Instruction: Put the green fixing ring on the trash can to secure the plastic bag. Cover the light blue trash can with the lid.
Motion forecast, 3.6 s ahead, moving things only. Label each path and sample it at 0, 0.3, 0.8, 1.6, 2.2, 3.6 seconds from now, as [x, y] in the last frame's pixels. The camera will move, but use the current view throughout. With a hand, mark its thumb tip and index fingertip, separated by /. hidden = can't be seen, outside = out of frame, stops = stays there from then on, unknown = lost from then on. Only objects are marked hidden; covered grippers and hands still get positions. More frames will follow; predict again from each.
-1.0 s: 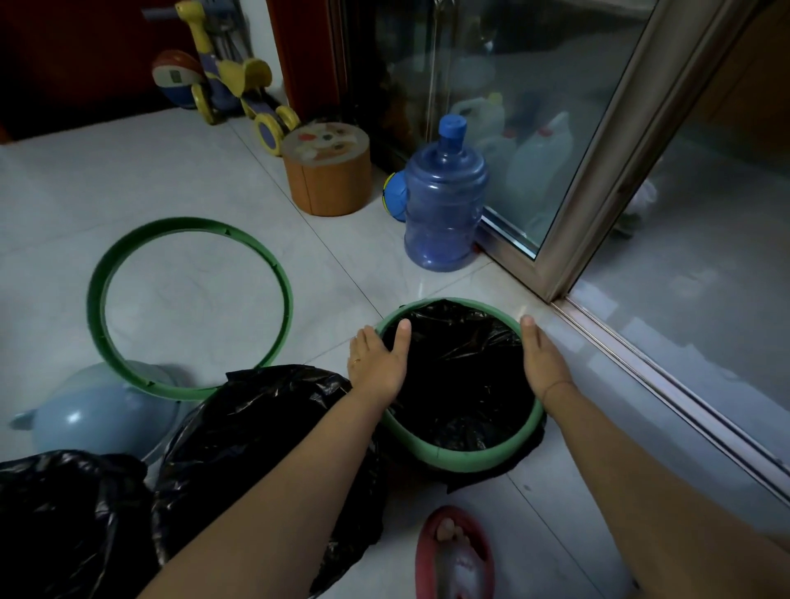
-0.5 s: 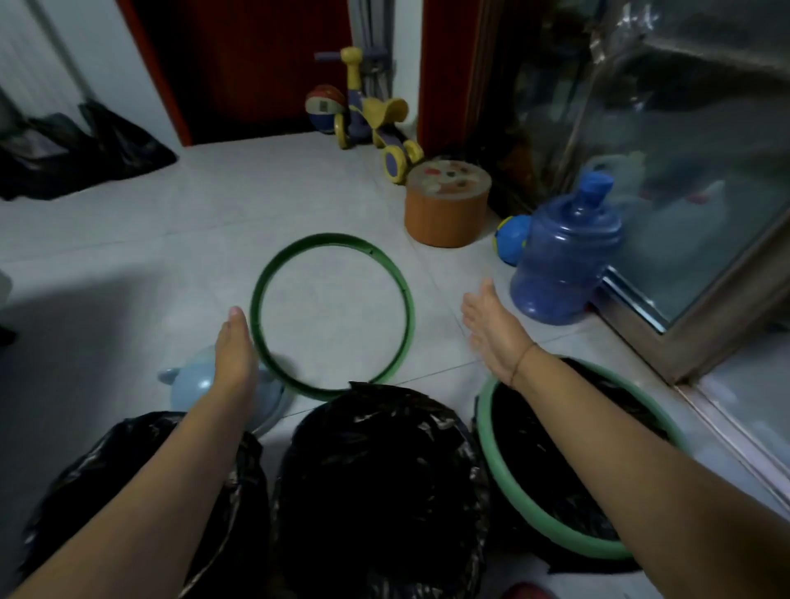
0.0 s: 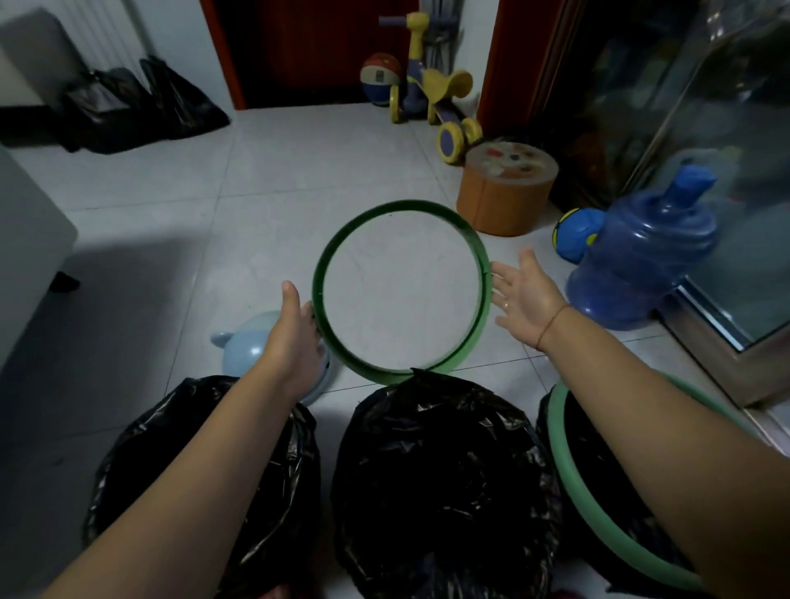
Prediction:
green plastic fixing ring: [402, 291] [433, 353] [436, 484] [458, 473] stops
light blue domed lid with ears: [272, 353] [272, 353] [272, 353] [272, 353] [269, 354] [133, 438]
left hand: [292, 283]/[337, 297] [295, 337]/[346, 351] [317, 430]/[368, 442] [213, 357]/[251, 373] [217, 324]/[210, 328] outside
right hand: [527, 242]/[489, 267] [591, 307]/[520, 332] [576, 418]/[525, 425] [447, 345]/[449, 330] [293, 329]/[306, 324] [233, 362]/[230, 362]

